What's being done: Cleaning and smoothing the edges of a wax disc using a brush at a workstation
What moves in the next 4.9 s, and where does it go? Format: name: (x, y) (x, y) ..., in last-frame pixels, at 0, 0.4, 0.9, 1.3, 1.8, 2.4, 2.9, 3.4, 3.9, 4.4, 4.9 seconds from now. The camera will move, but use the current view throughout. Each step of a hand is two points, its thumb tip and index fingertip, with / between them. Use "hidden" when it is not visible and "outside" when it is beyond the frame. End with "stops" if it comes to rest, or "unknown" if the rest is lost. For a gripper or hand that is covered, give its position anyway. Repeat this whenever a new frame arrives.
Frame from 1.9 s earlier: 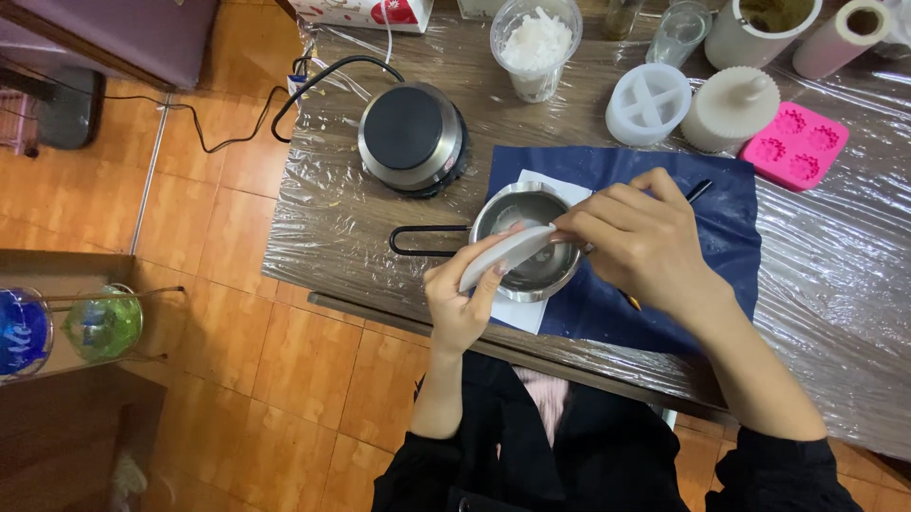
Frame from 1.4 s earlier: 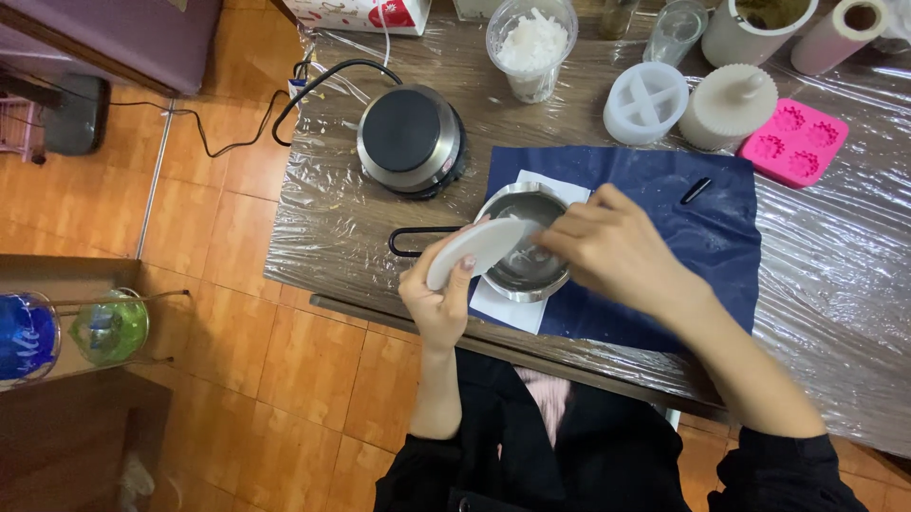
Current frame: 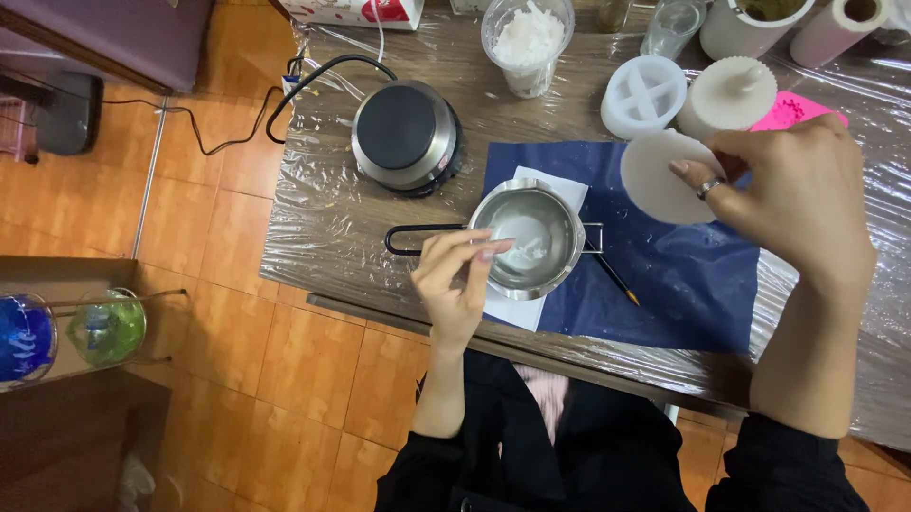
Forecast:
white wax disc: (672, 176) (662, 186) (671, 187) (671, 187) (673, 189) (671, 189) (674, 184) (677, 177) (641, 203) (567, 256) (565, 262)
left hand: (489, 246)/(501, 243) (581, 283)/(558, 248) (580, 268)/(573, 269) (582, 266)/(572, 273) (581, 271)/(565, 275) (579, 269)/(563, 273) (577, 270)/(564, 276) (529, 244)/(527, 249) (533, 243)/(519, 249) (546, 269)/(549, 275) (557, 276)/(553, 267)
right hand: (688, 165)/(741, 187) (681, 174)/(705, 187) (689, 180)/(711, 184) (688, 180)/(713, 188) (690, 179)/(716, 187) (692, 183)/(707, 183) (693, 176)/(720, 187) (695, 167)/(722, 175) (661, 190)/(696, 220) (581, 243)/(599, 254) (578, 254)/(586, 258)

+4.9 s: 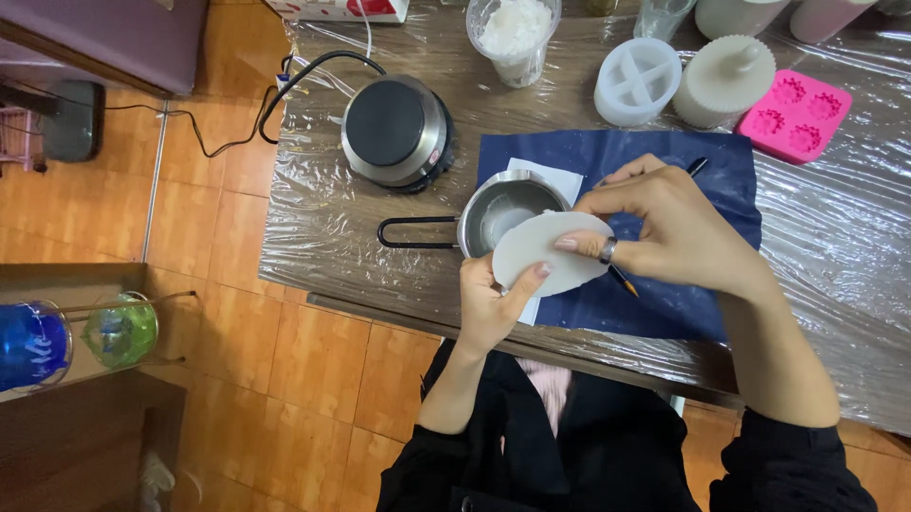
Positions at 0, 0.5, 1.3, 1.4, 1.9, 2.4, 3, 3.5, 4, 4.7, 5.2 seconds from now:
white wax disc: (552, 253) (534, 248) (550, 126) (556, 79) (531, 50) (524, 95) (582, 121) (586, 136) (579, 146) (562, 135) (534, 120)
black brush with orange bristles: (619, 276) (619, 276) (619, 276) (602, 276) (645, 244) outside (784, 74) (710, 181) (681, 221) (707, 148) (752, 151)
left hand: (546, 268)/(542, 259) (529, 266)/(525, 245) (558, 143)/(538, 110) (551, 97)/(527, 50) (467, 48)/(517, 12) (438, 60)/(541, 3) (520, 75)/(612, 26) (514, 119)/(613, 57) (504, 139)/(616, 70) (490, 115)/(599, 50) (457, 106)/(559, 39)
right hand: (562, 245)/(571, 248) (570, 248)/(559, 211) (595, 262)/(600, 242) (590, 260)/(602, 247) (651, 270)/(657, 253) outside (778, 45)/(732, 73) (689, 155)/(668, 166) (641, 161)/(655, 216) (695, 114)/(678, 141) (824, 13)/(779, 17)

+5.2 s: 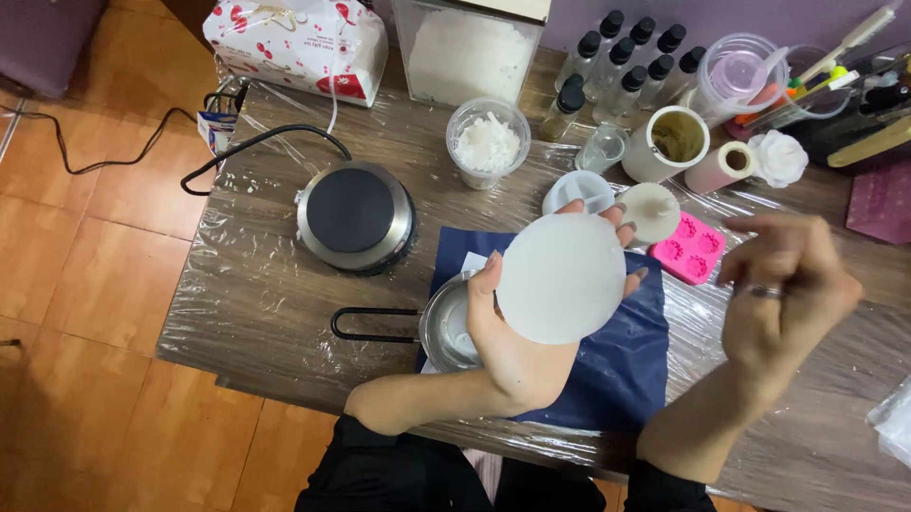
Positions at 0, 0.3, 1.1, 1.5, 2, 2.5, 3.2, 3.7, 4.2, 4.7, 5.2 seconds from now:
white wax disc: (561, 277) (555, 279) (556, 276) (571, 286) (576, 293) (578, 296) (584, 296) (582, 291) (587, 295) (585, 288) (574, 282)
black brush with orange bristles: (725, 325) (726, 317) (694, 336) (718, 323) (721, 334) (726, 335) (735, 319) (713, 318) (701, 328) (787, 336) (763, 246)
left hand: (493, 256)/(581, 208) (484, 256)/(576, 207) (488, 262)/(571, 186) (504, 262)/(595, 205) (518, 263)/(609, 217) (523, 262)/(610, 220) (527, 264)/(614, 222) (529, 258)/(617, 220) (544, 251)/(624, 226) (528, 248)/(617, 216) (519, 247)/(604, 208)
right hand: (771, 233)/(733, 220) (766, 289)/(790, 223) (618, 295)/(641, 296) (651, 279)/(660, 304) (664, 286)/(665, 318) (662, 283)/(667, 322) (670, 273)/(664, 311) (645, 274)/(654, 287) (639, 274)/(653, 280) (792, 303)/(731, 308) (730, 245)/(845, 193)

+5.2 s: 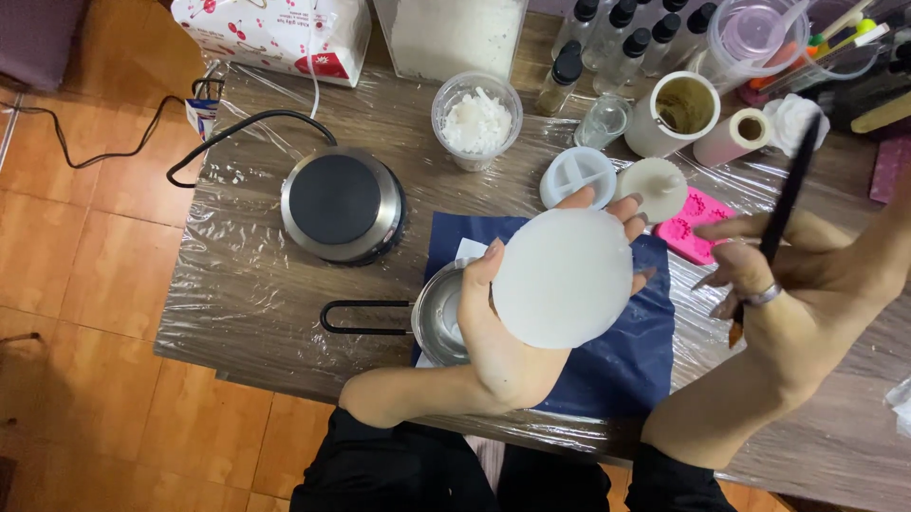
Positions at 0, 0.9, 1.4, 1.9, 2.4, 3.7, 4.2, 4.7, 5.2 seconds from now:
white wax disc: (561, 277) (575, 299) (571, 297) (568, 297) (567, 297) (569, 295) (569, 284) stops
black brush with orange bristles: (774, 230) (704, 382) (738, 388) (733, 373) (726, 383) (775, 338) (777, 241) (771, 243) (767, 246)
left hand: (498, 242)/(594, 194) (500, 288)/(609, 225) (503, 295)/(600, 222) (503, 293)/(596, 223) (500, 293)/(597, 226) (497, 278)/(602, 218) (502, 269)/(602, 210) (502, 268)/(602, 210) (491, 254)/(603, 203)
right hand: (738, 229)/(871, 168) (695, 365)/(652, 333) (667, 309)/(624, 331) (668, 295)/(621, 314) (664, 311)/(611, 315) (789, 317)/(716, 323) (832, 205)/(792, 237) (820, 204)/(786, 240) (818, 205)/(780, 245)

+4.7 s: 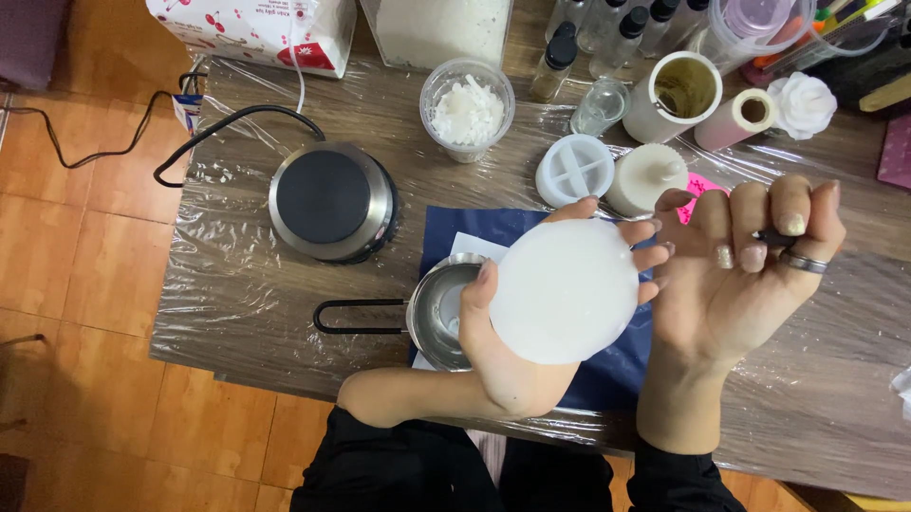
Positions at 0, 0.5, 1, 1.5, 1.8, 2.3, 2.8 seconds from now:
white wax disc: (562, 290) (557, 286) (557, 290) (567, 294) (555, 289) (536, 281) (568, 293)
black brush with orange bristles: (774, 238) (770, 240) (800, 263) (784, 334) (682, 335) (664, 336) (706, 316)
left hand: (489, 270)/(595, 206) (477, 255)/(596, 197) (488, 270)/(610, 211) (505, 276)/(615, 216) (488, 266)/(604, 210) (459, 263)/(569, 203) (507, 287)/(606, 218)
right hand: (828, 195)/(791, 235) (826, 196)/(784, 240) (831, 215)/(768, 261) (798, 313)/(759, 240) (632, 287)/(620, 274) (623, 299)/(611, 273) (616, 258)/(673, 258)

